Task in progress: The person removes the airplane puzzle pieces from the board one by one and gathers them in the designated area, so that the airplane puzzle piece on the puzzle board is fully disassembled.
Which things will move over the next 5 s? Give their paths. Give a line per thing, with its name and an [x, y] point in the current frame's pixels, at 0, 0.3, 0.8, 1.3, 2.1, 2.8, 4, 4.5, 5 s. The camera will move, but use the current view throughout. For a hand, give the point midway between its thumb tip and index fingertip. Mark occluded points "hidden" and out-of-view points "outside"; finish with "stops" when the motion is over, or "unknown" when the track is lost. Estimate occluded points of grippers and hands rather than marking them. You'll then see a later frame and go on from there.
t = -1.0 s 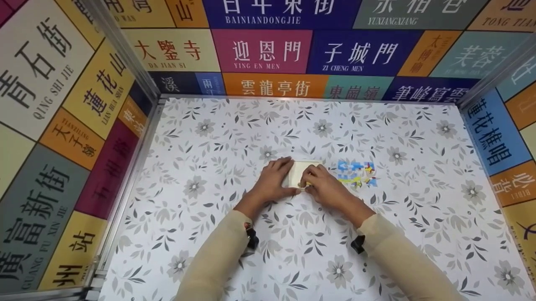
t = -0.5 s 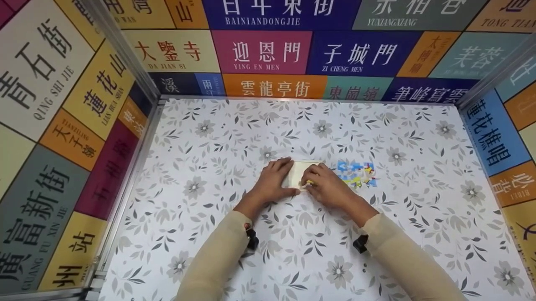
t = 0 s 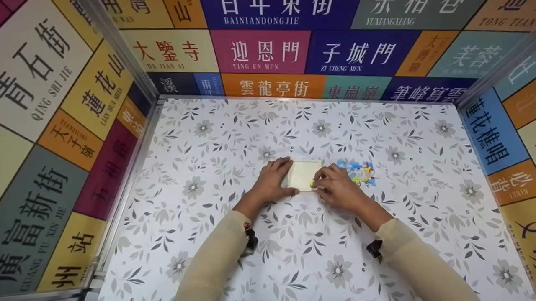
white and red puzzle piece: [316, 189] [328, 191] [343, 193] stops
right hand: [320, 185] [332, 188] [353, 193] [358, 195] [358, 196] [339, 184] [316, 183] stops

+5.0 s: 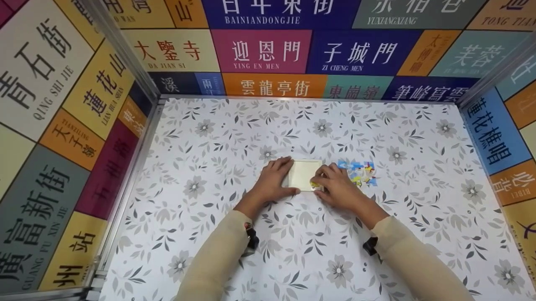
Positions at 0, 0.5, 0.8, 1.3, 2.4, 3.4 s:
yellow and white puzzle piece: [316, 185] [321, 185] [329, 186] [340, 189] [361, 193] [359, 192]
right hand: [317, 183] [322, 183] [330, 184] [341, 186] [372, 192] [373, 191]

